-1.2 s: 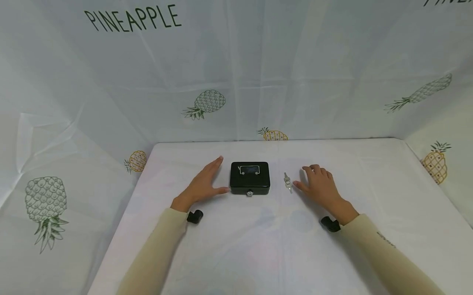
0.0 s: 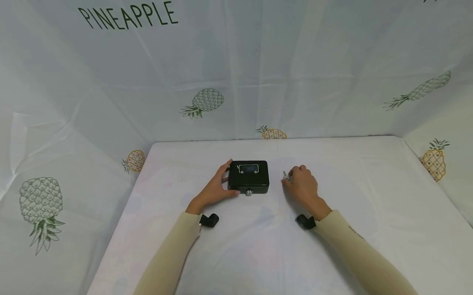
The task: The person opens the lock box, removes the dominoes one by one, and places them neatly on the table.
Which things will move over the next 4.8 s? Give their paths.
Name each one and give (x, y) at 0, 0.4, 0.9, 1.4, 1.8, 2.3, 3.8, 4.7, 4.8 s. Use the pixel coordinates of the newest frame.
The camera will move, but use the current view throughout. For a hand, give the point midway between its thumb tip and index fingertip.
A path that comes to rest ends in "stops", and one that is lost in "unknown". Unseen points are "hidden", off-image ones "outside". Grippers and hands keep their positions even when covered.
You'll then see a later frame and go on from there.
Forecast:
small silver keys on a ring: (286, 177) (284, 177) (284, 178) (281, 184) (267, 197) (254, 198) (250, 193) stops
right hand: (291, 181) (290, 181) (290, 183) (286, 190) (273, 202) (259, 204) (255, 203) stops

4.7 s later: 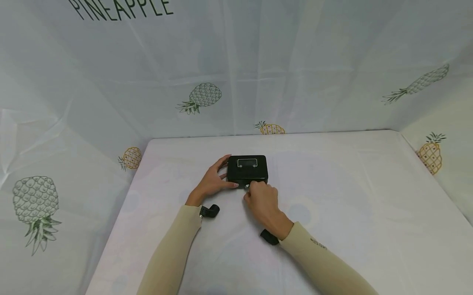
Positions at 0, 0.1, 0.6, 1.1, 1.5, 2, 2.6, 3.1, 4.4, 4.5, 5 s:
right hand: (254, 199) (254, 199) (255, 197) (254, 194) (255, 193) (249, 192) (250, 195) (249, 195) (254, 193) (256, 189) (261, 172)

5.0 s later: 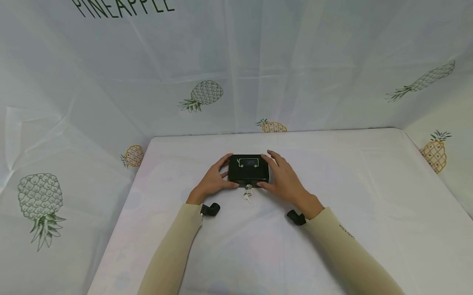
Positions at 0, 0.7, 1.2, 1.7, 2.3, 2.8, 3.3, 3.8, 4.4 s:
left hand: (237, 170) (237, 171) (236, 170) (236, 169) (236, 167) (235, 165) (234, 163) (235, 160) (233, 157)
right hand: (262, 170) (260, 172) (260, 172) (260, 171) (260, 168) (261, 166) (261, 163) (265, 160) (266, 155)

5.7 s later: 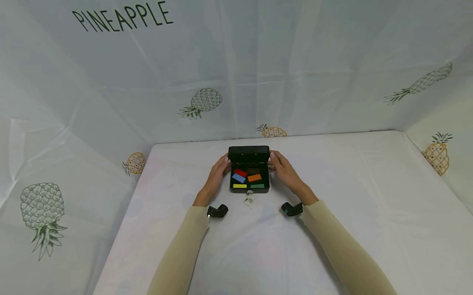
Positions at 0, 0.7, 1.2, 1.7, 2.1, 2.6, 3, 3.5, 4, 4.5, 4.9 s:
left hand: (229, 155) (229, 157) (234, 164) (235, 174) stops
right hand: (271, 152) (270, 152) (268, 155) (267, 167) (259, 180) (258, 186) stops

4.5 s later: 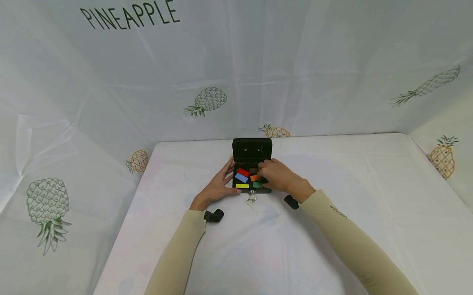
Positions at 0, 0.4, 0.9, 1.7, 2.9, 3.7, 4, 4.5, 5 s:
green domino: (259, 185) (259, 184) (259, 183) (271, 169) (295, 164) stops
right hand: (262, 187) (263, 186) (262, 186) (276, 173) (301, 167) (300, 168) (298, 167) (281, 170) (264, 177)

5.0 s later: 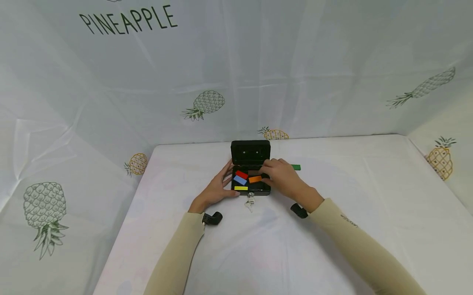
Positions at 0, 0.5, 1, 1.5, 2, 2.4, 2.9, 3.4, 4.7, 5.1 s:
orange domino: (255, 179) (255, 179) (254, 179) (255, 182) (255, 182) (256, 177) (267, 171) (283, 172) (294, 173) (294, 173)
right hand: (262, 179) (257, 181) (256, 181) (254, 181) (255, 183) (257, 179) (271, 174) (287, 175) (300, 177) (299, 176)

